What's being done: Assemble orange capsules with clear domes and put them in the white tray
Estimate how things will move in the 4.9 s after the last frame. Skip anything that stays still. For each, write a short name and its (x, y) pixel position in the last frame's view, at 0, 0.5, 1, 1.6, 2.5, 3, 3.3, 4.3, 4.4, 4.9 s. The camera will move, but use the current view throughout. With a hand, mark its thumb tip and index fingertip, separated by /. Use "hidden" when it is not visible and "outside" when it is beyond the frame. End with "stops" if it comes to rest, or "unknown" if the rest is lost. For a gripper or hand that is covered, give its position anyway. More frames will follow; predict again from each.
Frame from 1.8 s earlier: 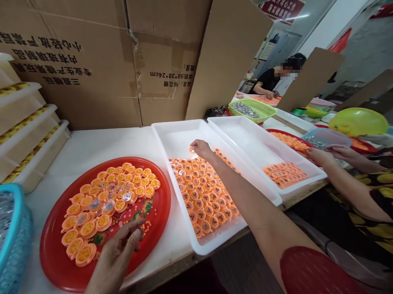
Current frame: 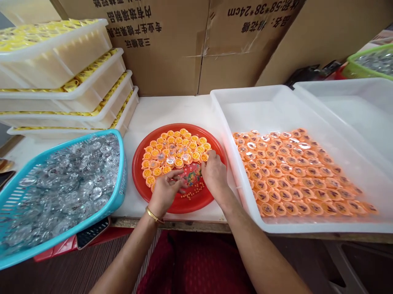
orange capsule: (204, 157) (200, 168) (197, 174) (196, 180) (205, 178) (203, 178) (201, 177) (199, 176) (200, 177) (202, 182)
clear plastic dome: hidden hidden (185, 179) (182, 179) (203, 178) (202, 177) (200, 176) (199, 176) (200, 176) (203, 181)
left hand: (187, 178)/(185, 171) (185, 191)/(188, 188) (188, 183)/(185, 174) (180, 176)/(180, 175) (205, 178)/(200, 179) (202, 176)/(196, 180) (198, 174)/(192, 178) (196, 176)/(194, 171) (197, 178)/(196, 171) (200, 181)/(199, 176)
right hand: (206, 162)/(208, 154) (201, 171)/(203, 163) (198, 177)/(197, 169) (196, 183)/(196, 176) (201, 180)/(206, 173) (198, 180)/(205, 173) (198, 180)/(203, 172) (214, 165)/(200, 170) (215, 165)/(200, 170) (208, 170)/(203, 178)

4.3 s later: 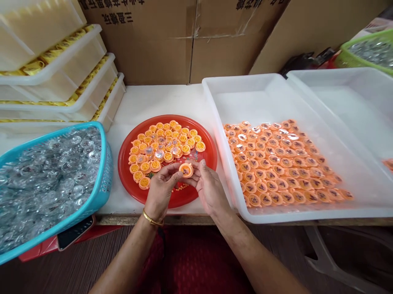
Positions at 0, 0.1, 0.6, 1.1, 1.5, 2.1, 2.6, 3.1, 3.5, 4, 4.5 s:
orange capsule: (186, 170) (187, 171) (189, 176) (253, 109) (222, 115) (222, 117) stops
clear plastic dome: (186, 170) (187, 171) (189, 176) (253, 108) hidden hidden hidden hidden hidden hidden hidden
orange capsule: (200, 146) (200, 146) (200, 146) (200, 146) (200, 146) (200, 146) (198, 147) (190, 176) (191, 177) (190, 172) (192, 175)
clear plastic dome: hidden hidden hidden hidden hidden hidden hidden hidden (153, 157) (168, 168) (181, 177)
left hand: (183, 171)/(182, 165) (183, 172)/(183, 165) (186, 176)/(186, 170) (181, 175)/(180, 173) (187, 178)/(184, 177) (174, 170)/(177, 168) (154, 156)/(155, 152) (154, 149)/(155, 154) (153, 152)/(152, 156) (169, 167)/(168, 171) (180, 178)/(179, 181)
right hand: (200, 159)/(187, 164) (202, 159)/(187, 164) (194, 164)/(190, 172) (250, 102)/(246, 107) (218, 111)/(219, 111) (207, 129)/(205, 129) (202, 146)/(201, 142) (195, 176)/(193, 173) (194, 178)/(192, 173) (189, 174)/(187, 165) (191, 179)/(189, 169)

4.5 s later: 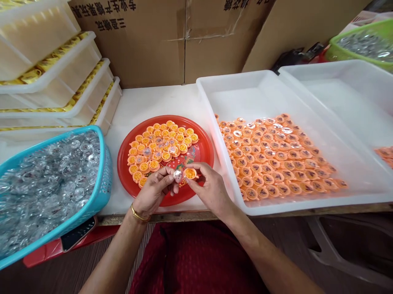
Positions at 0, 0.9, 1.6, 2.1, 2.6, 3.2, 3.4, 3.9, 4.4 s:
clear plastic dome: (178, 175) (181, 180) (188, 172) (191, 171) (189, 174) (191, 175) (189, 176) (188, 175) (197, 171)
left hand: (177, 175)/(177, 178) (178, 176)/(179, 179) (188, 169)/(185, 174) (192, 166)/(186, 173) (191, 169)/(184, 174) (191, 170)/(185, 173) (190, 171)/(185, 174) (190, 173)/(186, 173) (196, 168)/(194, 168)
right hand: (189, 176)/(186, 167) (191, 181)/(186, 170) (190, 178)/(186, 166) (192, 167)/(186, 169) (194, 164)/(186, 174) (195, 162)/(185, 175) (193, 163)/(185, 176) (187, 173)/(184, 167) (201, 164)/(192, 158)

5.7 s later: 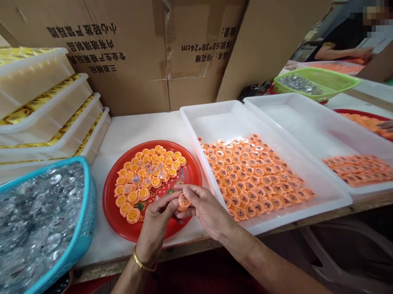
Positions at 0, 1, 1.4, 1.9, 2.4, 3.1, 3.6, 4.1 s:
orange capsule: (183, 202) (210, 139) (180, 185) (215, 131) (207, 137) (201, 142) hidden hidden
clear plastic dome: (183, 200) (210, 138) (180, 183) (215, 130) (207, 136) hidden hidden hidden
left hand: (178, 199)/(181, 190) (171, 201)/(174, 199) (164, 195)/(166, 187) (161, 205)/(162, 200) (171, 201)/(171, 198) (166, 208)/(169, 204) (147, 192)/(150, 188) (159, 177)/(162, 181)
right hand: (180, 187)/(173, 191) (206, 135)/(208, 134) (178, 175)/(176, 174) (211, 129)/(210, 127) (203, 136)/(204, 137) (198, 140)/(198, 140) (190, 143)/(187, 138) (167, 186)/(170, 181)

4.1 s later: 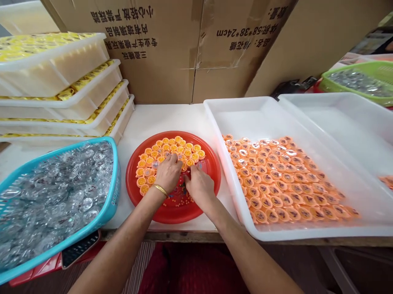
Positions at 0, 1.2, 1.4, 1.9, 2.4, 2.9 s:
clear plastic dome: hidden (185, 181) (187, 184) (183, 186) (192, 186) (193, 185)
left hand: (179, 165)/(182, 170) (182, 178)/(180, 180) (188, 180)/(184, 183) (180, 183)/(182, 180) (191, 183)/(188, 179) (193, 183)/(191, 181)
right hand: (187, 175)/(189, 171) (201, 189)/(201, 192) (202, 190)/(201, 193) (204, 190)/(204, 193) (198, 192)/(196, 195) (195, 192)/(197, 194)

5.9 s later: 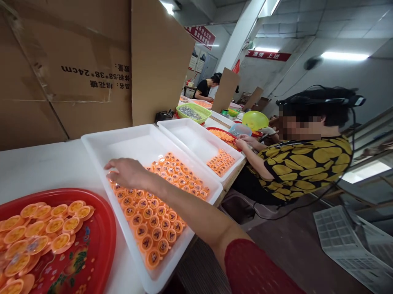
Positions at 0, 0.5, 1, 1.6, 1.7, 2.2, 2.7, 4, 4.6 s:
orange capsule: hidden hidden hidden (74, 216) (76, 216) (81, 225) (78, 221) outside outside
right hand: (106, 178)/(105, 172) outside/(74, 284) (80, 262)/(74, 261) (79, 215)/(76, 211) (78, 216)/(77, 210) (89, 219)/(85, 217) (85, 219)/(81, 214) outside outside

